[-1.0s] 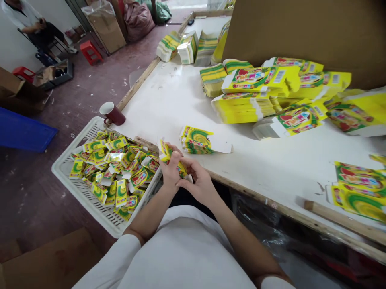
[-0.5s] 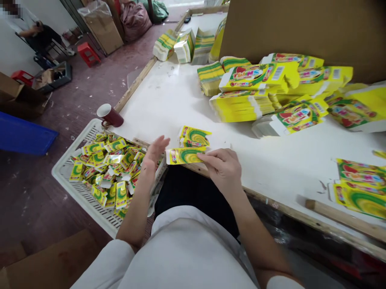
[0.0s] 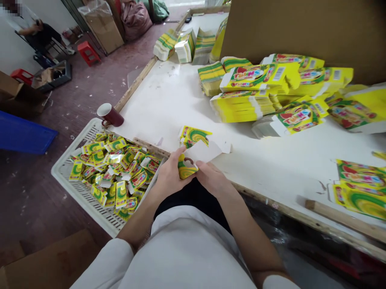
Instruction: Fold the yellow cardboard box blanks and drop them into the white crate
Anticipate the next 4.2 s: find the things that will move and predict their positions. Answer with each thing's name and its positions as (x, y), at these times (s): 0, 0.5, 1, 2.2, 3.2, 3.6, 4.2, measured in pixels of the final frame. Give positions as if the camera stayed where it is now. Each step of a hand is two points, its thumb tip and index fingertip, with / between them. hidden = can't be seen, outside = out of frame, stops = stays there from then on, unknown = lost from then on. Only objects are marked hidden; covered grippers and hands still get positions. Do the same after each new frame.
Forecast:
yellow cardboard box blank: (188, 165) (186, 168) (184, 156) hidden hidden hidden hidden
yellow cardboard box blank: (195, 136) (195, 136) (195, 136) (195, 140) (181, 157) (185, 163) (184, 167)
left hand: (194, 174)/(185, 149) (189, 175)/(185, 151) (173, 156)/(166, 150) (165, 153)/(156, 144) (171, 153)/(173, 149) (192, 177)/(188, 150) (191, 174)/(189, 151)
right hand: (195, 158)/(186, 145) (187, 173)/(179, 154) (192, 165)/(185, 154) (205, 153)/(207, 140) (193, 160)/(193, 161) (194, 168)/(201, 149) (186, 173)/(182, 153)

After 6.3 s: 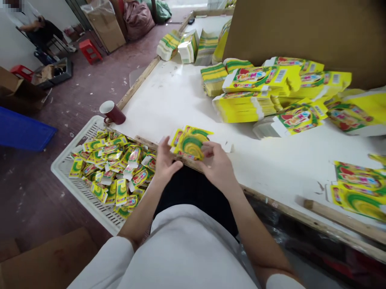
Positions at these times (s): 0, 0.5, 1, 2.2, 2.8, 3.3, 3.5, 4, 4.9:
yellow cardboard box blank: (189, 145) (183, 151) (189, 159) (190, 159) (188, 156) (186, 157) (186, 159) (188, 156) hidden
yellow cardboard box blank: hidden (199, 136) (199, 136) (199, 136) (199, 136) (199, 136) (199, 136) (199, 136) (175, 152)
left hand: (177, 158)/(168, 139) (176, 151)/(181, 146) (193, 179)/(184, 143) (181, 156)/(168, 147) (178, 151)/(168, 144) (177, 151)/(167, 143) (177, 153)/(167, 145) (180, 153)/(174, 147) (175, 149)/(183, 144)
right hand: (196, 159)/(201, 145) (186, 163)/(187, 154) (199, 165)/(189, 159) (197, 164)/(191, 152) (195, 165)/(189, 157) (194, 166)/(188, 158) (194, 168)/(188, 162) (196, 161)/(194, 148) (183, 172)/(189, 155)

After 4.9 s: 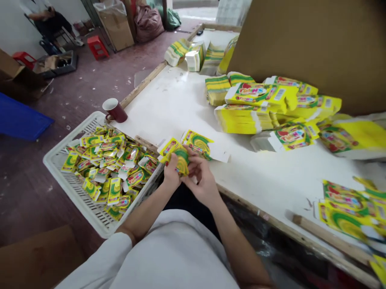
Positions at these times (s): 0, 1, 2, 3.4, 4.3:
yellow cardboard box blank: (176, 156) (190, 171) (185, 166) (116, 166) (116, 166)
yellow cardboard box blank: (199, 144) (199, 144) (199, 144) (183, 155) (184, 167)
left hand: (176, 153)/(184, 148) (196, 184)/(195, 158) (180, 159)/(173, 152) (177, 160)/(174, 146) (188, 183)/(182, 147)
right hand: (181, 176)/(188, 160) (199, 172)/(214, 149) (194, 177)/(188, 167) (190, 169)/(195, 154) (198, 171)/(186, 168)

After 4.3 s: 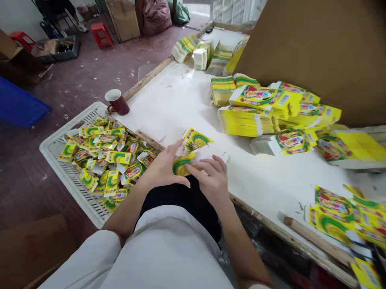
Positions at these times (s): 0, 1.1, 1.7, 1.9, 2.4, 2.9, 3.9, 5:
yellow cardboard box blank: (185, 164) (186, 158) (139, 150) hidden hidden hidden hidden hidden
yellow cardboard box blank: (198, 140) (198, 140) (198, 140) (201, 141) (190, 148) (178, 154) (185, 156) (190, 171)
left hand: (188, 180)/(184, 144) (181, 155)/(173, 151) (134, 145)/(127, 141) (127, 142)/(115, 134) (189, 161)/(185, 150) unknown
right hand: (198, 168)/(187, 165) (196, 168)/(192, 157) (206, 155)/(212, 143) (209, 155)/(209, 146) (197, 164)/(204, 151) (185, 171)/(188, 160) (188, 168)/(188, 169) (197, 167)/(186, 153)

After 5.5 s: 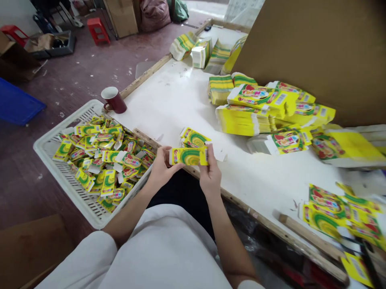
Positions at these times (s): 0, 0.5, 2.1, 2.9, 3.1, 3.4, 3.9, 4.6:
yellow cardboard box blank: (197, 139) (197, 139) (176, 153) (189, 161) (192, 169) (192, 164) (184, 158) (185, 162)
left hand: (185, 164)/(171, 148) (178, 153)/(168, 145) unknown
right hand: (198, 162)/(207, 144) (191, 168)/(186, 160) (176, 169)/(180, 156) (197, 163)/(210, 142) (193, 164)/(184, 150) (187, 172)/(190, 148) (191, 167)/(187, 156) (192, 173)/(186, 165)

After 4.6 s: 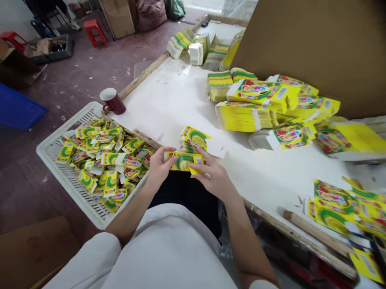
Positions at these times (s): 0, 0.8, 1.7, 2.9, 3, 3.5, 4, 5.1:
yellow cardboard box blank: (184, 161) (182, 159) (131, 150) stops
yellow cardboard box blank: (197, 138) (197, 138) (197, 138) (166, 154) (166, 155) (186, 156) stops
left hand: (179, 156)/(176, 150) (178, 154)/(174, 149) (117, 144)/(111, 140) (165, 143)/(172, 149) (164, 144)/(172, 149) (176, 150)/(179, 150) (189, 183)/(187, 147) (179, 156)/(172, 147)
right hand: (192, 172)/(186, 164) (191, 170)/(184, 162) (202, 149)/(205, 136) (174, 173)/(176, 158) (172, 175)/(174, 159) (189, 162)/(187, 162) (196, 167)/(186, 162) (192, 166)/(190, 152)

